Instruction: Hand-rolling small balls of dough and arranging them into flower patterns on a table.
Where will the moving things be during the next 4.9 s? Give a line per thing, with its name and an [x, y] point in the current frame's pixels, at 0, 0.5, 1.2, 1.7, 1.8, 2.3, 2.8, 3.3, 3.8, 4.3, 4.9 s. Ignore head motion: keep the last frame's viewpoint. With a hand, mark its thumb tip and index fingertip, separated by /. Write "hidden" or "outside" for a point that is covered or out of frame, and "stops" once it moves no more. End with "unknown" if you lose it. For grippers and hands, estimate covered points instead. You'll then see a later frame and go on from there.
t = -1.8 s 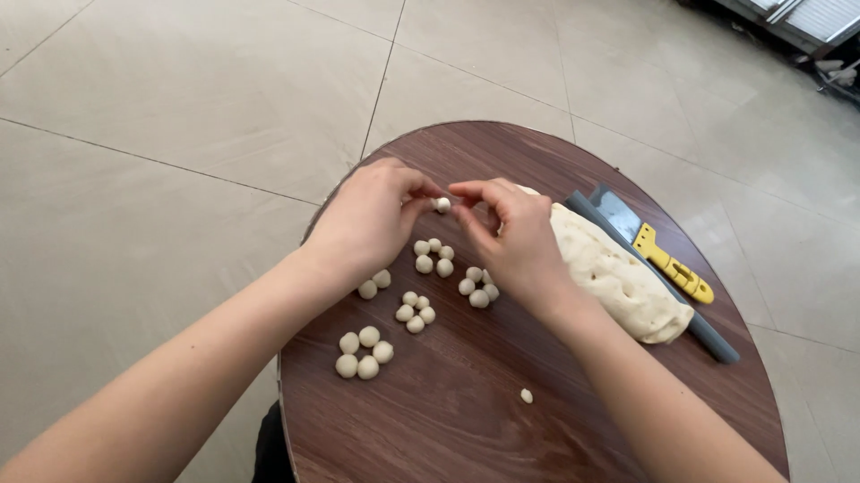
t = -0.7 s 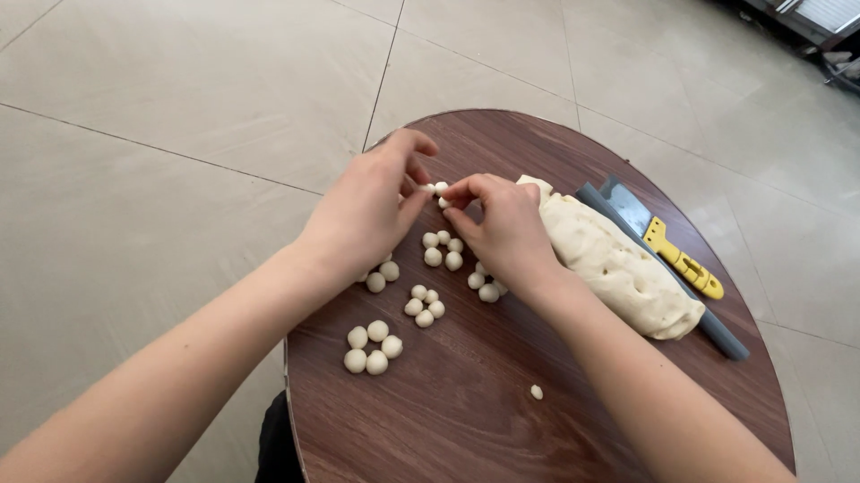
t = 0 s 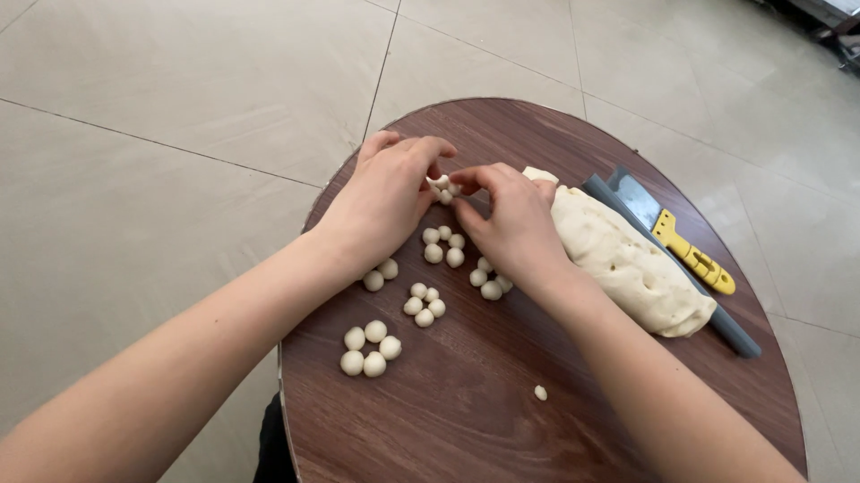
left hand: [425, 200]/[448, 152] [429, 206]/[429, 185] [426, 200]/[425, 187] [423, 191]/[425, 180] [425, 194]/[425, 183] [422, 190]/[419, 189] [411, 180]/[404, 198] [432, 193]/[427, 182] [430, 197]/[429, 184] [422, 196]/[423, 184] [468, 213]/[482, 185]
right hand: [454, 207]/[450, 182] [451, 207]/[451, 178] [446, 203]/[451, 197] [465, 191]/[455, 183] [466, 195]/[455, 183] [447, 202]/[443, 191] [453, 201]/[458, 171] [455, 202]/[457, 170] [457, 204]/[457, 200] [493, 215]/[490, 206] [723, 456]/[729, 444]

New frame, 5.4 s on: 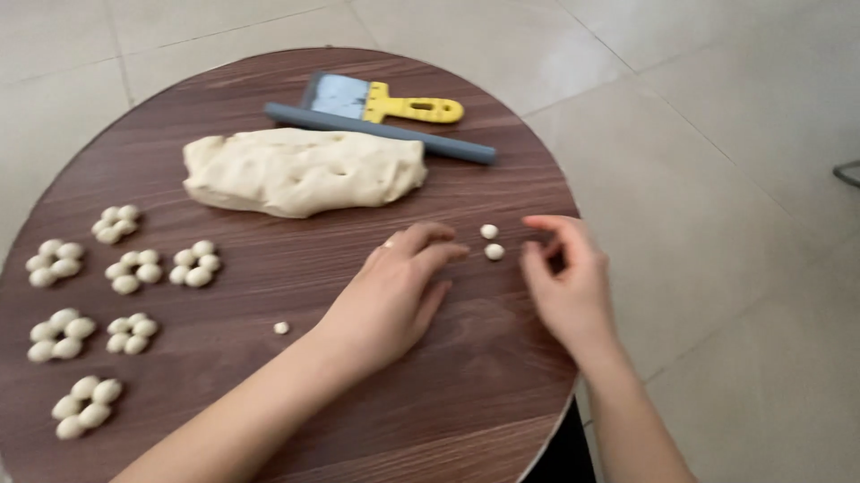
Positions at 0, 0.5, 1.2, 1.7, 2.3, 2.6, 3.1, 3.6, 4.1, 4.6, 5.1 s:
small dough ball: [489, 232] [376, 278] [161, 366] [163, 343] [165, 319] [172, 319] [185, 318] stops
small dough ball: [494, 251] [504, 257] [392, 272] [177, 321] [174, 315] [188, 315] [211, 314] stops
large log of dough: [305, 170] [305, 170] [305, 170] [305, 170] [305, 170] [305, 170] [305, 170] [347, 177] [344, 175] [314, 180] [343, 186]
left hand: [436, 290]/[459, 253] [487, 255]/[491, 247] [149, 384]/[155, 359] [149, 340]/[156, 319] [153, 336]/[141, 302] [128, 333]/[137, 315] [218, 198]/[211, 163] [237, 178]/[253, 147] [239, 178]/[236, 162] [223, 172]/[229, 166] [208, 171]/[216, 169]
right hand: [529, 253]/[527, 225] [502, 266]/[508, 256] [400, 301]/[387, 267] [170, 335]/[166, 318] [164, 330]/[151, 309] [221, 239]/[202, 216] [482, 154]/[474, 145] [471, 168]/[468, 161] [470, 169]/[470, 162] [339, 201]/[330, 186] [234, 204]/[238, 170]

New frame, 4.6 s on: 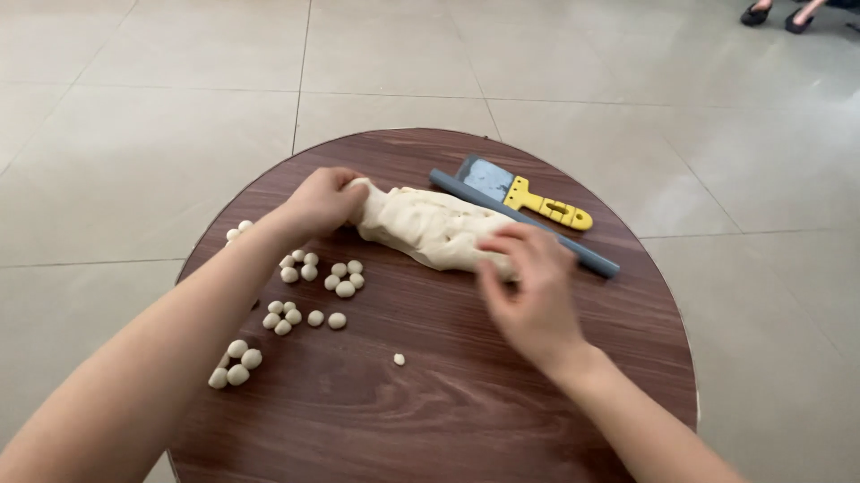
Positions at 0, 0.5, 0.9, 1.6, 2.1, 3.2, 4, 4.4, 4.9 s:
large log of dough: [438, 228] [464, 243] [468, 244] [463, 247] [448, 228] stops
palm-sized chunk of dough: hidden [354, 196] [360, 191] [364, 294] [450, 306] [474, 342] [462, 346] stops
small pinch of dough: hidden hidden hidden hidden hidden [503, 295] [500, 308] [491, 318] [500, 318]
left hand: [370, 199]/[372, 194] [367, 198]/[368, 196] [376, 184]/[357, 206] [336, 255]/[375, 286] [454, 311]/[446, 269] [478, 354]/[476, 348] [489, 310]/[498, 303] [482, 309]/[485, 277] [481, 311]/[492, 298]
right hand: [477, 262]/[475, 247] [365, 227]/[379, 200] [373, 221]/[377, 212] [377, 207]/[397, 154] [464, 323]/[460, 280] [499, 297]/[503, 299] [498, 324]/[512, 291] [492, 332]/[497, 289] [492, 329]/[505, 322]

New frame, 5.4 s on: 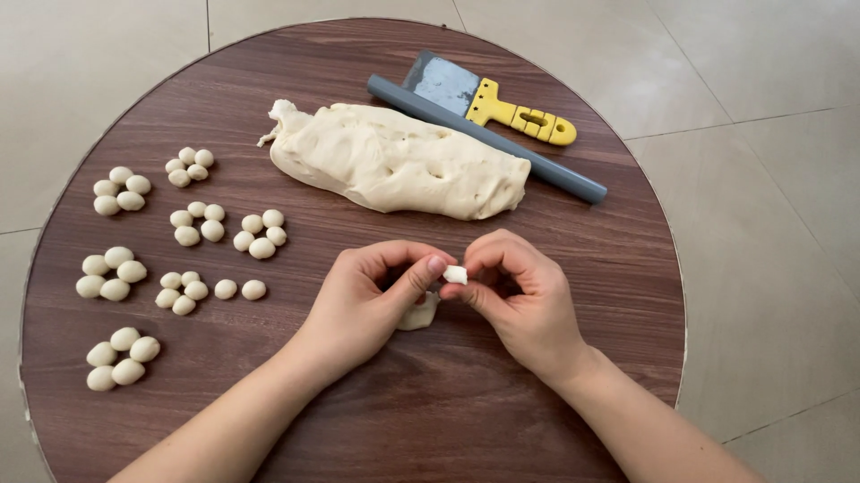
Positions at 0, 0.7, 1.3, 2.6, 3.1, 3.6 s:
small pinch of dough: [456, 274] [439, 250] [425, 237] [425, 229] [408, 223] [419, 232]
left hand: [441, 259]/[454, 266] [445, 262]/[440, 241] [409, 230]/[411, 203] [412, 228]/[432, 240] [413, 233]/[430, 225] [421, 242]/[441, 225]
right hand: [441, 283]/[461, 277] [452, 271]/[452, 236] [440, 233]/[418, 210] [426, 238]/[431, 223] [414, 246]/[419, 237] [425, 232]/[414, 212]

